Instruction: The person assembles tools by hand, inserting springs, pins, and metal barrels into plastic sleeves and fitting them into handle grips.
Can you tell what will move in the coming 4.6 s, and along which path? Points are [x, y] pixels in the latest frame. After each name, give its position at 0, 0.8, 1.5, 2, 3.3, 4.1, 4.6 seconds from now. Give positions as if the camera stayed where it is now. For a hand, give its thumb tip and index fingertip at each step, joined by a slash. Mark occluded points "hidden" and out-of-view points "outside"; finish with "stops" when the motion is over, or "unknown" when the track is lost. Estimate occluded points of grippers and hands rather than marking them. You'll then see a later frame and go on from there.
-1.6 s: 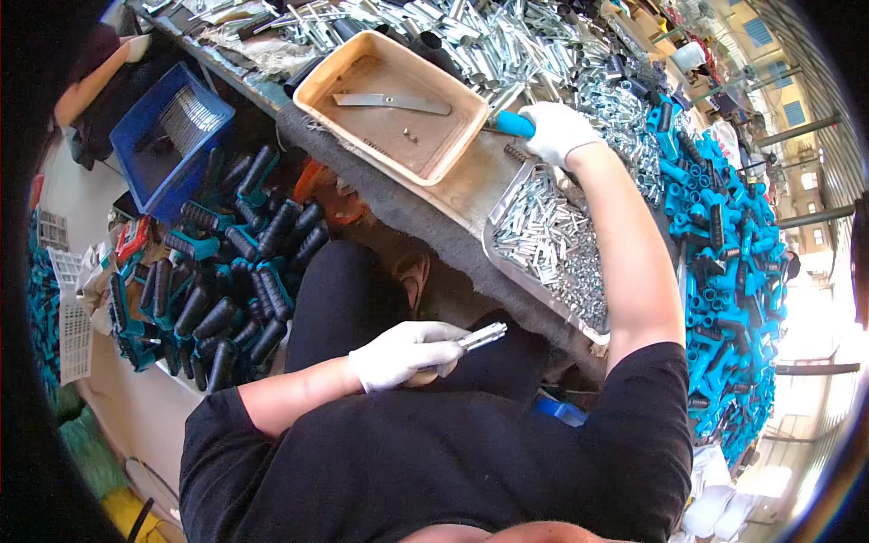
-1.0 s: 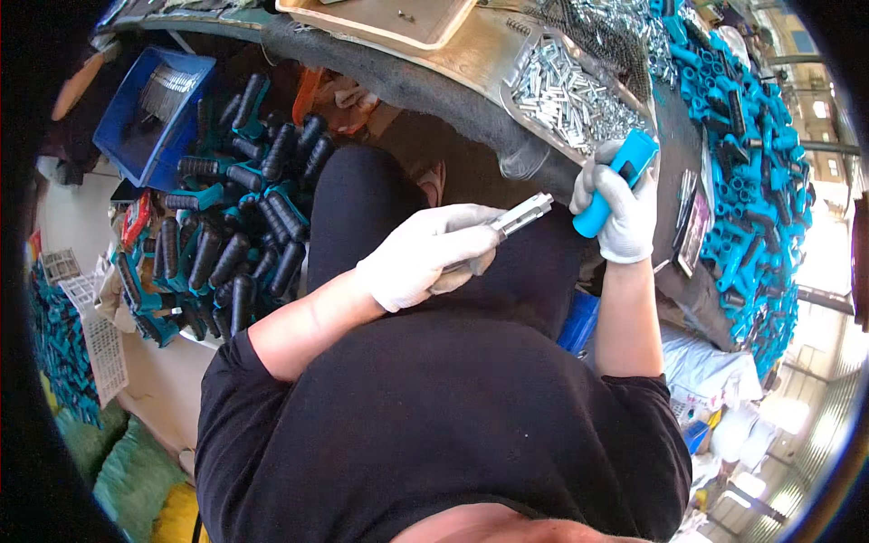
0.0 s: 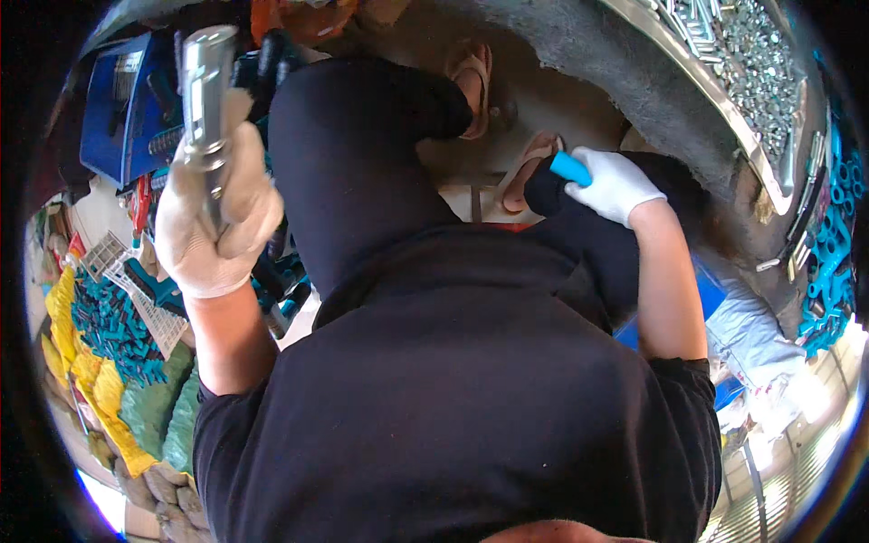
metal barrel assembly: [208, 136] [211, 128] [256, 140] [304, 121] [642, 356] [625, 344] [593, 344]
teal slotted plastic sleeve: [574, 170] [463, 183] hidden hidden [697, 334] [749, 311] [684, 327]
left hand: [162, 174]/[249, 90] [159, 168]/[255, 93] [226, 147]/[281, 140] [271, 135]/[327, 134] [635, 385]/[633, 337] [610, 379]/[616, 318] [605, 361]/[600, 335]
right hand: [571, 188]/[579, 171] [489, 188]/[479, 180] [429, 140]/[421, 138] [427, 81]/[413, 78] [682, 339]/[672, 325] [780, 322]/[793, 275] [711, 324]/[715, 306]

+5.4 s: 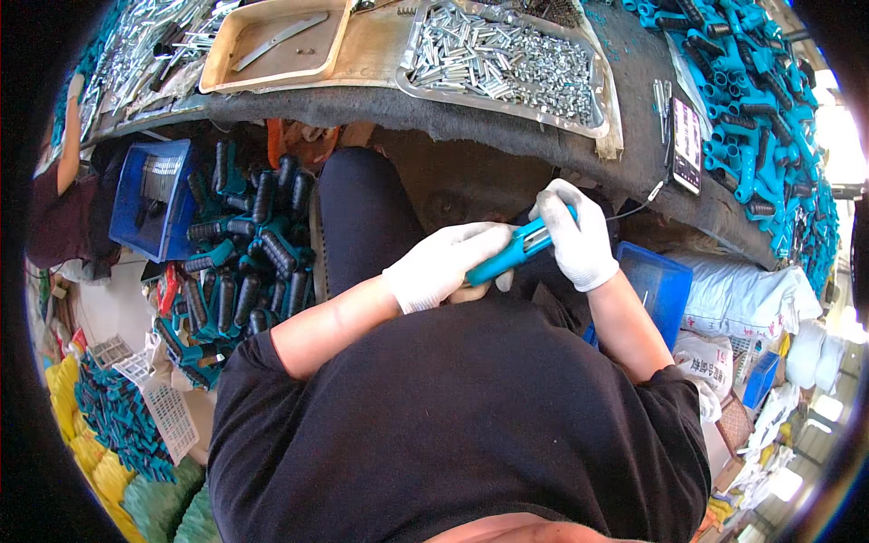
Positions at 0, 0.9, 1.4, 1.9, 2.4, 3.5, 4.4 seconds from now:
metal barrel assembly: [535, 240] [450, 180] [460, 173] [471, 169] hidden hidden hidden
teal slotted plastic sleeve: [519, 247] [443, 189] [452, 183] [462, 181] [485, 190] [527, 219] [530, 220]
small metal pin: hidden hidden hidden [493, 174] [496, 191] hidden hidden
left hand: [504, 236]/[517, 246] [431, 192]/[453, 183] [439, 186]/[464, 178] [453, 192]/[467, 176] [484, 211]/[484, 190] [497, 252]/[501, 251] [498, 247]/[498, 262]
right hand: [538, 199]/[537, 217] [495, 56]/[494, 51] [489, 55]/[491, 48] [504, 174]/[499, 162] [498, 207]/[500, 198] [532, 232]/[559, 163] [537, 231]/[551, 169]

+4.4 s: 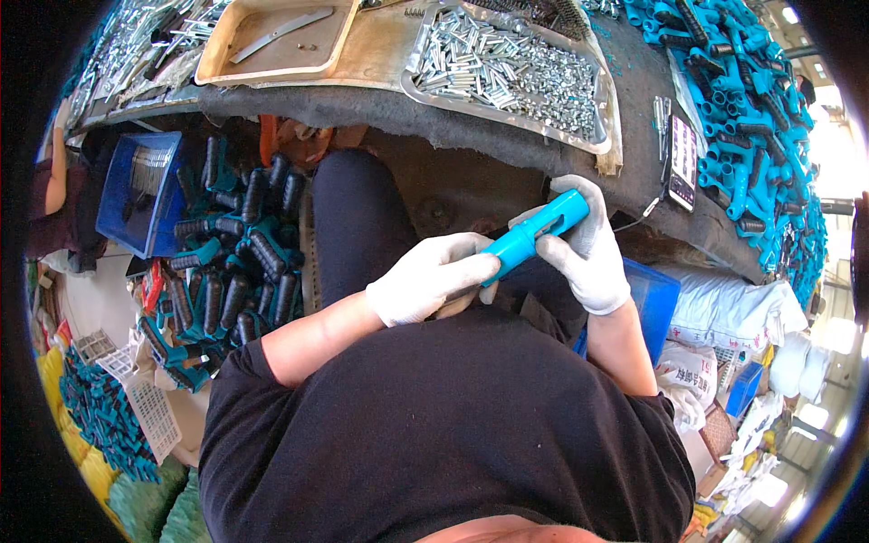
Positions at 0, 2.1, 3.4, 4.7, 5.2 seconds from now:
metal barrel assembly: hidden hidden [500, 201] [459, 280] hidden
teal slotted plastic sleeve: [532, 233] [494, 169] [497, 204] [501, 199] [510, 214]
small metal pin: hidden hidden [552, 138] [509, 208] hidden
left hand: [501, 260]/[497, 273] [479, 215]/[470, 194] [481, 232]/[482, 194] [491, 210]/[508, 204] [503, 239]/[510, 203]
right hand: [538, 244]/[555, 182] [553, 164]/[552, 151] [561, 138]/[558, 134] [512, 213]/[515, 202] [509, 225]/[528, 204]

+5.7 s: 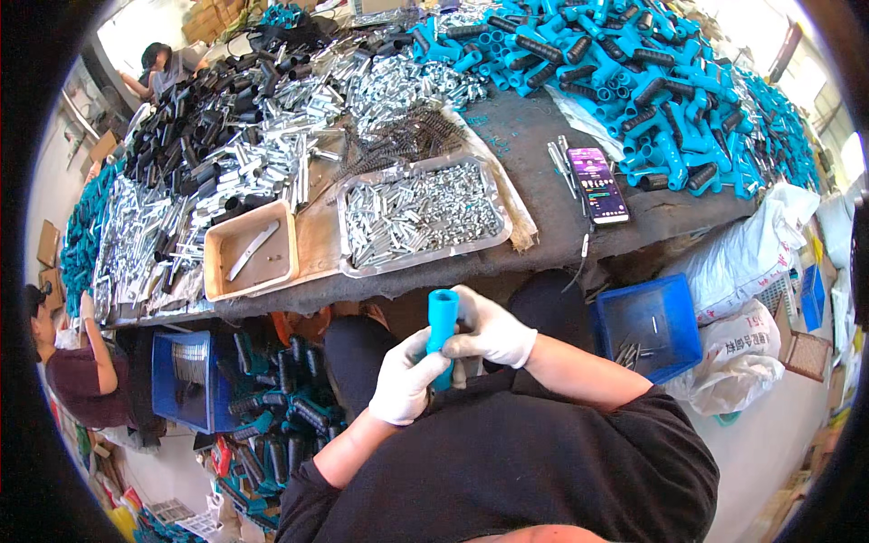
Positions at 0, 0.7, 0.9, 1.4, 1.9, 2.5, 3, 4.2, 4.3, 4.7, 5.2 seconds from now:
metal barrel assembly: hidden [420, 329] [397, 344] hidden hidden hidden hidden hidden hidden hidden hidden
teal slotted plastic sleeve: [441, 335] [363, 285] [367, 282] [330, 238] [351, 250] [357, 312] [398, 363] [295, 350] [289, 349] [303, 352] [345, 342]
bunch of black plastic sleeves: hidden hidden hidden hidden hidden hidden [222, 123] [195, 147] [206, 158] [240, 169] [227, 137]
left hand: [448, 352]/[460, 331] [360, 295]/[376, 274] [350, 285]/[384, 279] [326, 252]/[342, 252] [341, 265]/[361, 256] [353, 332]/[365, 316] [402, 350]/[415, 338] [285, 344]/[302, 364] [280, 342]/[298, 366] [291, 354]/[308, 374] [335, 343]/[346, 372]
right hand: [439, 347]/[436, 309] [422, 353]/[421, 331] [420, 364]/[432, 343] [398, 73]/[400, 71] [294, 98]/[286, 91] [322, 105]/[316, 97] [289, 77]/[279, 70] [192, 138]/[205, 128] [209, 146]/[218, 135] [266, 146]/[273, 134] [234, 238]/[229, 243]

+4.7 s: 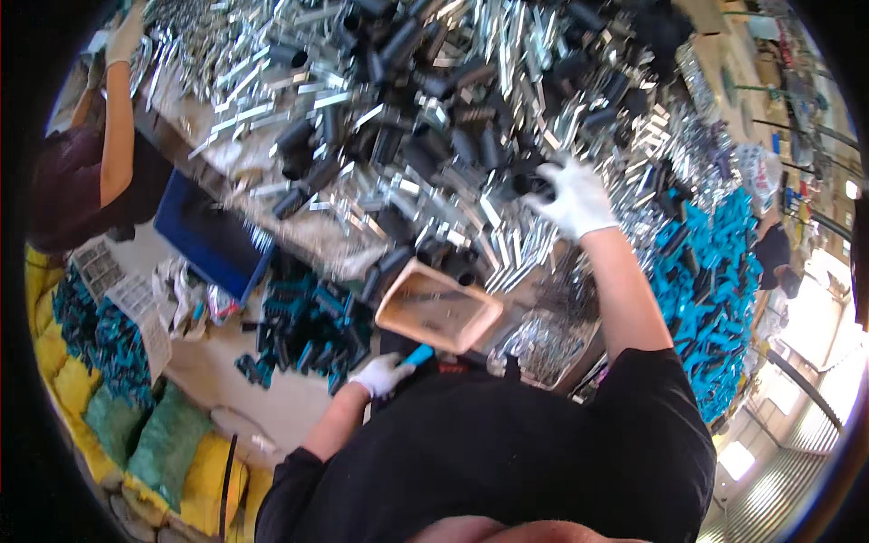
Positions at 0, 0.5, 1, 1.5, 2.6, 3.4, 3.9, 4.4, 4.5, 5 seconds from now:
teal slotted plastic sleeve: [414, 358] [446, 373] [463, 375] [465, 372] [475, 403] [486, 379] [484, 375] [484, 382] [481, 386] [484, 397]
bunch of black plastic sleeves: [482, 156] [526, 186] [526, 186] hidden hidden hidden hidden hidden hidden hidden
black plastic outer sleeve: hidden hidden [564, 235] [546, 409] [489, 411] [489, 378] [486, 374] [485, 382] [482, 386] [485, 397]
coil spring: hidden hidden hidden hidden hidden hidden [614, 286] [530, 399] [524, 397] [499, 389]
left hand: [413, 369]/[406, 369] [445, 380]/[433, 385] [463, 382]/[450, 373] [460, 381]/[458, 364] [482, 417]/[493, 384] [490, 393]/[488, 383] [486, 387]/[480, 381] [485, 392]/[483, 385] [481, 396]/[481, 386] [483, 407]/[484, 398]
right hand: [532, 204]/[545, 176] [434, 275]/[420, 264] [575, 254]/[576, 236] [548, 418]/[552, 406] [490, 409]/[498, 403] [557, 361]/[557, 351] [606, 298]/[612, 290] [536, 399]/[538, 393] [509, 408]/[512, 404] [627, 394]/[634, 394]

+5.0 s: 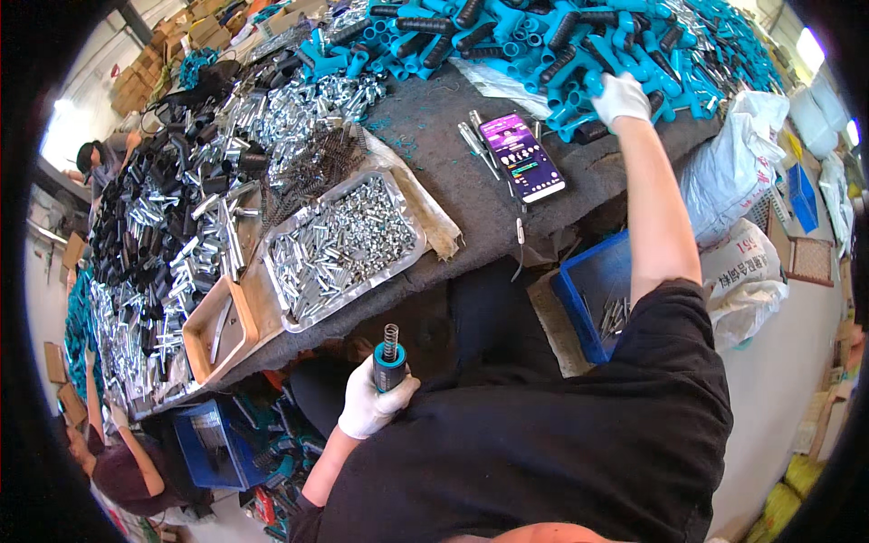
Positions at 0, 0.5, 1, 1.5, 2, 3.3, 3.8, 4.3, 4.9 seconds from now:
teal slotted plastic sleeve: [390, 372] [405, 357] [415, 371] [394, 387] [406, 383] [370, 370] [413, 391] [387, 372] [412, 387]
black plastic outer sleeve: [390, 371] [405, 355] [417, 366] [397, 383] [409, 380] [370, 370] [414, 390] [388, 369] [415, 384]
coil spring: [391, 341] [415, 325] [431, 344] hidden hidden hidden hidden hidden hidden
teal and black handle grip: [608, 90] [616, 49] [421, 261] [404, 321] [471, 344] [405, 330] [472, 350] [418, 346] [465, 349]
left hand: [416, 384]/[404, 374] [429, 371]/[418, 351] [437, 386]/[421, 371] [419, 396]/[398, 383] [427, 390]/[412, 375] [397, 372]/[390, 351] [422, 399]/[422, 376] [408, 377]/[402, 363] [420, 399]/[417, 383]
right hand: [596, 96]/[603, 84] [601, 65]/[631, 53] [404, 311]/[408, 239] [429, 361]/[382, 311] [438, 325]/[415, 303] [464, 342]/[431, 340] [463, 274]/[432, 261] [451, 371]/[407, 360] [464, 347]/[457, 336]

